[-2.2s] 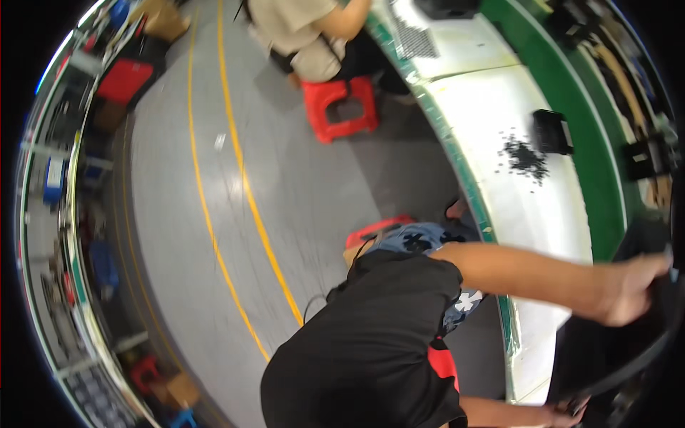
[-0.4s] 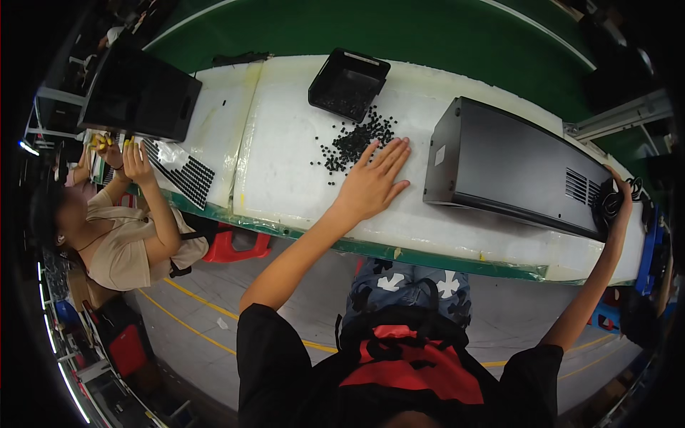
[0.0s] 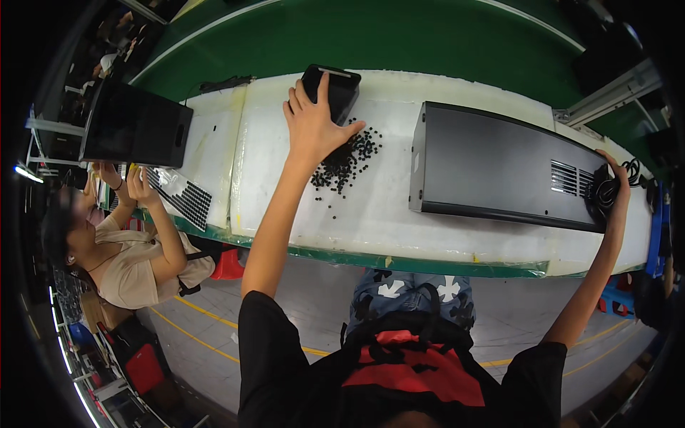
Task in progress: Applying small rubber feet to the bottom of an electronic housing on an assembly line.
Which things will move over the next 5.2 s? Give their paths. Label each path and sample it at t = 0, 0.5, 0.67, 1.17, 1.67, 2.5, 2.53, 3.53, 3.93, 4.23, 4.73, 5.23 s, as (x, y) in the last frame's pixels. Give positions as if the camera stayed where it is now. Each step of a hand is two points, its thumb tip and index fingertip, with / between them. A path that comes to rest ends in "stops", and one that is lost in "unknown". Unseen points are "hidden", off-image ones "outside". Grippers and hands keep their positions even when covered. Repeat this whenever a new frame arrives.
black electronic housing: (503, 166) (500, 167) (499, 167) (497, 167) (501, 163) (495, 171) (504, 172) (465, 175) (498, 174) (493, 177) stops
small black plastic bin: (331, 93) (299, 96) (294, 104) (283, 103) stops
coiled black power cord: (608, 190) (605, 190) (605, 191) (605, 189) (606, 189) (595, 191) (599, 194) (578, 144) stops
left hand: (361, 121)/(323, 71) (312, 108)/(277, 66) (305, 115)/(271, 78) (308, 112)/(262, 85) (405, 167)/(405, 136) (388, 143)/(384, 111) (408, 167)/(389, 113) (362, 221)/(349, 168) (444, 230)/(396, 129) (350, 212)/(336, 186) (324, 224)/(320, 220) (344, 311)/(342, 289)
right hand: (618, 162)/(601, 150) (618, 163)/(601, 149) (618, 163)/(600, 150) (618, 162)/(599, 149) (619, 162)/(601, 147) (606, 162)/(588, 148) (608, 164)/(589, 147) (558, 87)/(552, 85) (592, 132)/(571, 126) (635, 195)/(634, 173) (360, 231)/(357, 223) (361, 241)/(360, 233)

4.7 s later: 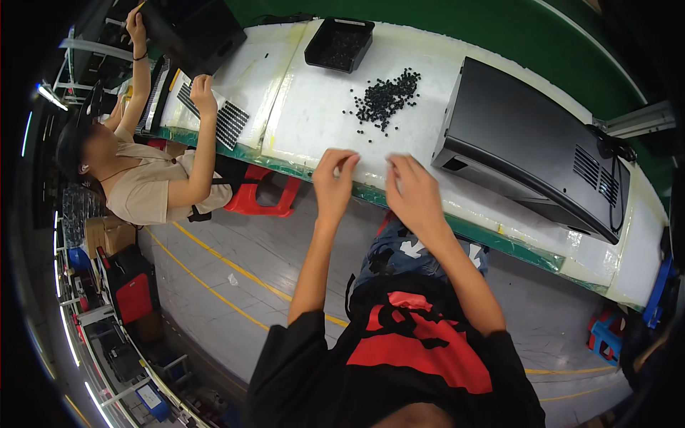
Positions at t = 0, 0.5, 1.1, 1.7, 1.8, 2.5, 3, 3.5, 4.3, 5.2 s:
small black rubber foot: hidden (378, 222) (531, 256) (561, 251) (560, 251) (561, 196) (554, 190) hidden hidden hidden
small black rubber foot: hidden hidden (557, 266) (575, 266) (577, 269) (611, 237) stops
left hand: (357, 161)/(355, 157) (373, 230)/(375, 207) (523, 260)/(536, 243) (562, 251)/(562, 237) (559, 251)/(564, 241) (551, 194)/(562, 187) (545, 188)/(555, 183) stops
right hand: (395, 171)/(394, 163) (396, 177)/(396, 169) (553, 267)/(558, 256) (566, 271)/(578, 262) (569, 272)/(580, 262) (608, 243)/(615, 243) (615, 241)/(617, 239) stops

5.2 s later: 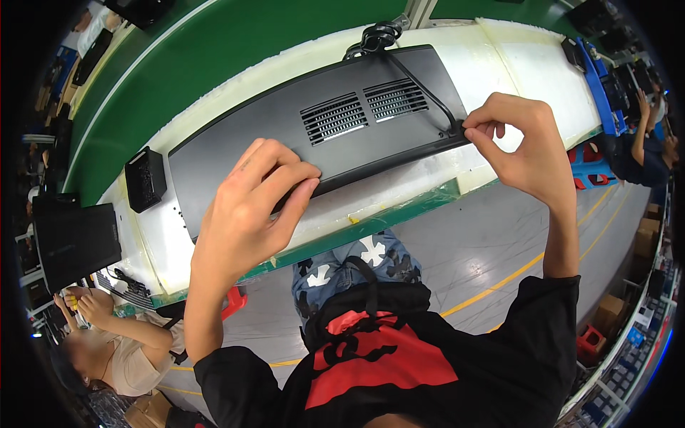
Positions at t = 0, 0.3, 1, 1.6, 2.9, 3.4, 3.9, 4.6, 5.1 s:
left hand: (308, 183)/(310, 174) (310, 182)/(309, 176) (313, 184)/(310, 180) (315, 182)/(311, 177) (300, 189)/(312, 179) (302, 202)/(311, 183) (328, 192)/(316, 184) (242, 282)/(236, 277) (205, 283)/(199, 282)
right hand: (476, 134)/(477, 129) (478, 128)/(479, 125) (479, 143)/(478, 136) (467, 148)/(477, 140) (472, 149)/(469, 133) (471, 148)/(468, 134) (469, 149)/(467, 135) (359, 172)/(334, 161) (364, 167)/(333, 158)

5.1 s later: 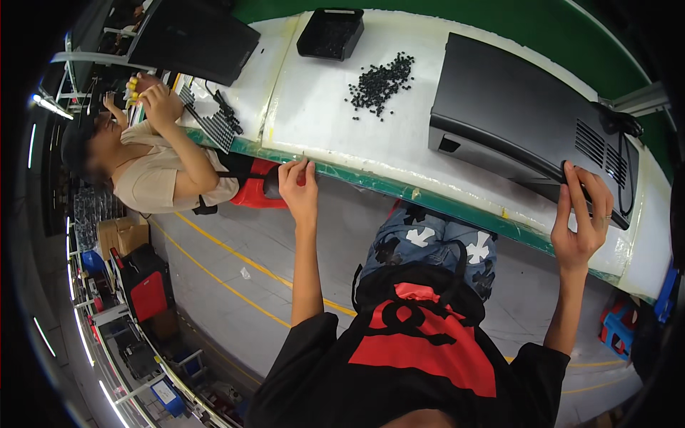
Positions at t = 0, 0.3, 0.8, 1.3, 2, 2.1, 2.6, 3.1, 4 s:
small black rubber foot: hidden hidden (351, 109) (480, 218) (540, 238) (558, 240) (619, 209) hidden hidden
left hand: (310, 163)/(305, 158) (354, 125)/(351, 115) (349, 115)/(347, 110) (470, 227)/(478, 203) (527, 238)/(538, 212) (540, 239)/(552, 216) (525, 160)/(535, 148) (522, 160)/(534, 147) (516, 155)/(530, 144)
right hand: (568, 186)/(569, 164) (570, 189)/(570, 166) (564, 192)/(564, 167) (506, 239)/(514, 218) (548, 245)/(557, 239) (568, 246)/(576, 239) (624, 219)/(628, 215) (606, 230)/(618, 224) (606, 225)/(617, 216)

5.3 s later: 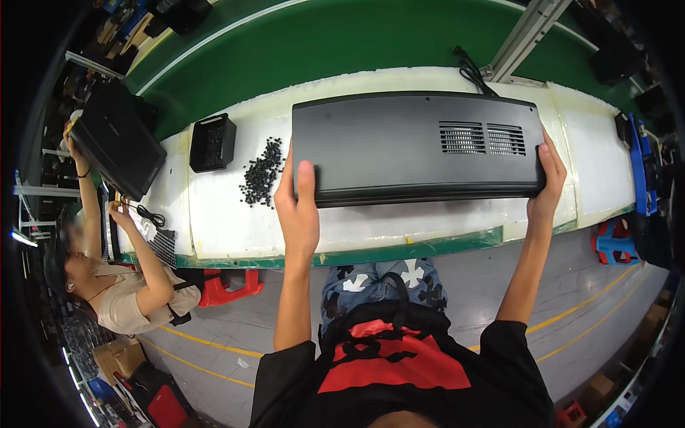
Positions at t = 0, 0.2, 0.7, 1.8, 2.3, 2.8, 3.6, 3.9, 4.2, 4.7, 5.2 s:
small black rubber foot: hidden hidden hidden (335, 246) (535, 137) (535, 109) (537, 108) (536, 107) hidden hidden hidden
left hand: (312, 162)/(302, 142) (264, 155)/(264, 145) (287, 152)/(289, 147) (320, 248)/(334, 225) (355, 236)/(363, 225) (366, 234)/(373, 225) (357, 231)/(365, 224) (362, 230)/(370, 223) (368, 232)/(376, 225) (382, 262)/(391, 239) (396, 257)/(392, 235)
right hand: (547, 149)/(540, 129) (569, 163)/(560, 140) (583, 202)/(586, 184) (350, 247)/(346, 246) (539, 145)/(539, 143) (544, 111)/(546, 109) (544, 112)/(545, 109) (544, 107)/(544, 103) (543, 106)/(536, 99) (542, 113)/(536, 104) (415, 261)/(409, 255)

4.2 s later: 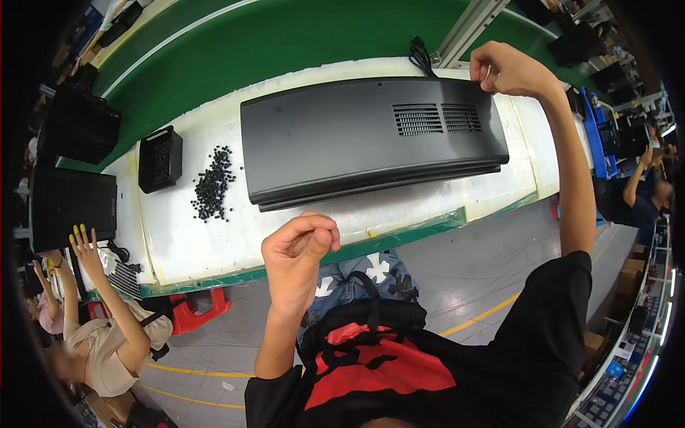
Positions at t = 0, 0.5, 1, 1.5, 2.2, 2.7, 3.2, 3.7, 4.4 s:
black electronic housing: (372, 139) (372, 139) (372, 139) (372, 139) (372, 139) (372, 139) (366, 136) (363, 135) (365, 110)
small black rubber foot: hidden (354, 255) (365, 249) (384, 81) hidden hidden hidden hidden hidden
left hand: (327, 234)/(334, 225) (348, 263)/(353, 237) (361, 255)/(353, 232) (335, 201)/(332, 180) (333, 191)/(332, 165) (292, 203)/(238, 172) (308, 200)/(279, 181) (281, 203)/(259, 185) (255, 183)/(245, 167)
right hand: (490, 84)/(482, 77) (489, 90)/(482, 82) (382, 256)/(375, 250) (397, 83)/(397, 79) (392, 80)/(375, 72) (450, 61)/(439, 65) (453, 113)/(443, 106) (464, 123)/(449, 106) (471, 72)/(437, 60)

